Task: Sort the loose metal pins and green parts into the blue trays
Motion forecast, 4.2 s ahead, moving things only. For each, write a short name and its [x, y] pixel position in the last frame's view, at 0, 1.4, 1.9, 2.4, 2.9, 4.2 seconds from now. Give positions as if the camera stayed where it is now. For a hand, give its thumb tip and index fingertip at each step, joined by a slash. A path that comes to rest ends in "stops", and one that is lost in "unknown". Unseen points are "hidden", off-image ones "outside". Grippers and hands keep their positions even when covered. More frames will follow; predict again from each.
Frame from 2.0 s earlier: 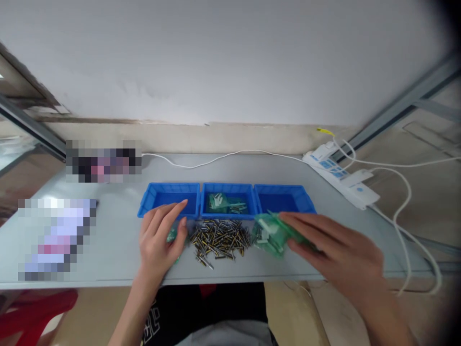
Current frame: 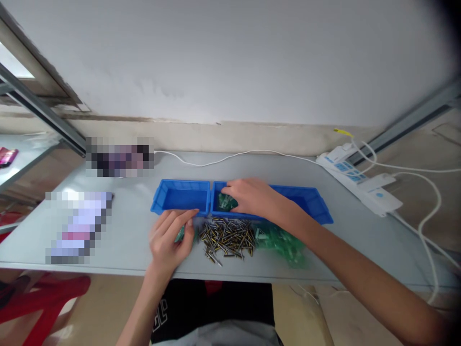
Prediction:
bunch of green parts bags: [227, 202] [185, 264] [177, 236] [182, 235] [185, 236] hidden
small green bag of parts: [247, 205] [247, 205] [247, 205] [242, 206] hidden [183, 234]
left hand: [189, 219]/[200, 214] [177, 267]/[177, 252] [169, 230]/[162, 226] [176, 229]/[170, 221] [176, 230]/[173, 223] [171, 233]/[170, 224]
right hand: [232, 208]/[227, 196] [196, 278]/[176, 253] [220, 250]/[212, 233] [246, 206]/[238, 201] [238, 211]/[235, 213] [197, 238]/[186, 234]

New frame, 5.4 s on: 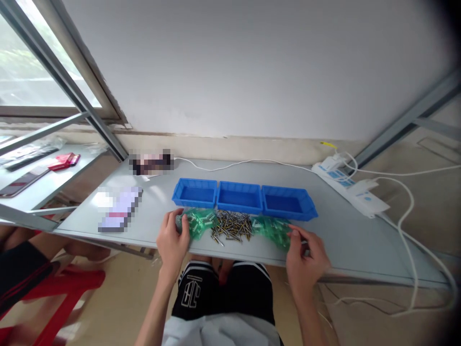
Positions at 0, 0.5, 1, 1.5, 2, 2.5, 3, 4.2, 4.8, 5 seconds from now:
left hand: [183, 216]/[184, 212] [183, 216]/[183, 212] [183, 216]/[183, 212] [183, 216]/[182, 210] [167, 215]/[172, 213] [184, 201]/[194, 211] [181, 212]/[191, 221] [214, 212]/[215, 213] [220, 214]/[226, 213] [220, 214]/[226, 212]
right hand: [296, 231]/[289, 228] [298, 230]/[291, 228] [300, 231]/[293, 229] [305, 231]/[298, 233] [305, 228]/[298, 230] [255, 213]/[250, 214] [246, 216]/[244, 219] [224, 214]/[219, 216] [228, 214]/[223, 206] [228, 214]/[223, 206]

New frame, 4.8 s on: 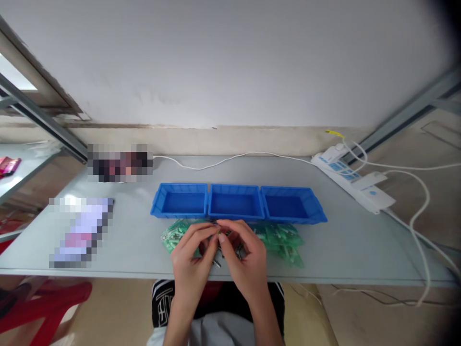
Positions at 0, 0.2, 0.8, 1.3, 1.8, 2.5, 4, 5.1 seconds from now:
metal pin: [216, 226] [216, 226] [216, 227] [225, 198] stops
metal pin: hidden hidden hidden hidden [232, 239] [223, 234] [233, 198] [233, 198]
left hand: [213, 234]/[220, 232] [213, 233]/[220, 232] [212, 232]/[217, 231] [195, 228]/[201, 229] [199, 229]/[205, 229] [220, 240]/[227, 237] [207, 233]/[211, 230] [206, 233]/[211, 231]
right hand: [223, 234]/[216, 225] [223, 234]/[217, 225] [220, 232]/[214, 228] [246, 222]/[243, 223] [233, 240]/[229, 239] [229, 238]/[224, 241] [286, 246]/[286, 232] [282, 241]/[277, 235]

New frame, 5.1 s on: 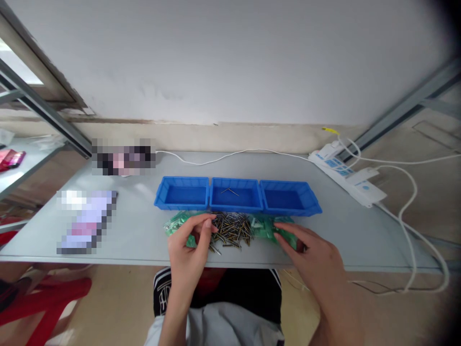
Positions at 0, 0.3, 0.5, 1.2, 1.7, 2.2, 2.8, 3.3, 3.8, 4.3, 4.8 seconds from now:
small green bag of parts: [265, 228] [265, 228] [265, 228] [269, 230] [218, 222] [211, 229] [209, 209] [225, 207] [230, 213] [186, 194] [184, 195]
left hand: [209, 220]/[213, 219] [206, 220]/[211, 220] [205, 219]/[210, 219] [204, 221]/[210, 222] [215, 228]/[210, 244] [200, 224]/[197, 243] [191, 206]/[200, 210] [220, 208]/[213, 209] [225, 217]/[223, 214] [181, 202]/[181, 199] [160, 204]/[167, 207]
right hand: [280, 230]/[275, 225] [278, 232]/[275, 221] [278, 230]/[275, 223] [287, 227]/[279, 227] [232, 221]/[237, 228] [219, 225]/[224, 238] [221, 198]/[215, 203] [239, 205]/[236, 212] [244, 216]/[236, 216] [304, 215]/[298, 212] [206, 238]/[195, 228]

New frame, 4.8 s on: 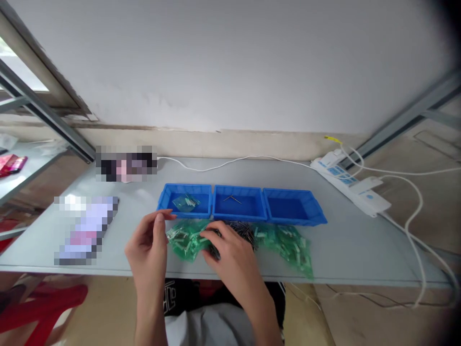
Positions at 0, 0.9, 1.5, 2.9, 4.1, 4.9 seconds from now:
small green bag of parts: [193, 235] [216, 228] [220, 230] [230, 223] [188, 203] [188, 203]
small green bag of parts: hidden hidden hidden hidden [185, 240] [232, 224]
left hand: [163, 214]/[170, 217] [208, 229]/[204, 245] [210, 226]/[207, 241] [222, 226]/[218, 222] [162, 215]/[171, 218] [219, 221]/[217, 236]
right hand: [208, 248]/[197, 238] [227, 235]/[230, 245] [232, 229]/[231, 240] [246, 228]/[240, 230] [190, 249]/[185, 228] [242, 223]/[246, 231]

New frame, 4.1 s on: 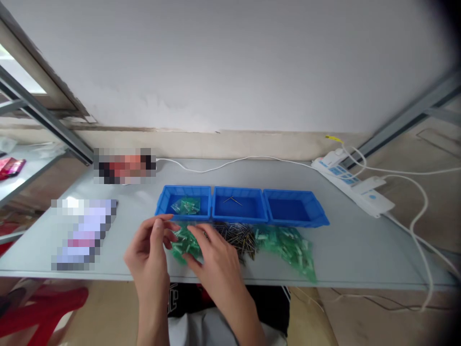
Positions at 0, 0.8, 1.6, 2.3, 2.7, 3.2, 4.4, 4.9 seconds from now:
small green bag of parts: [185, 243] [232, 227] [239, 230] [240, 234] [238, 223] [184, 203] stops
small green bag of parts: hidden hidden hidden hidden hidden [271, 238] [276, 239] [228, 230]
left hand: [161, 218]/[170, 221] [219, 224]/[217, 240] [221, 225]/[226, 231] [222, 230]/[229, 235] [228, 224]/[219, 205] [183, 212]/[182, 206] [193, 216]/[199, 218] [218, 221]/[215, 239]
right hand: [190, 252]/[185, 231] [243, 226]/[247, 234] [262, 227]/[253, 233] [254, 228]/[246, 228] [252, 228]/[247, 228] [297, 224]/[286, 220] [289, 234]/[282, 236] [241, 225]/[243, 239]

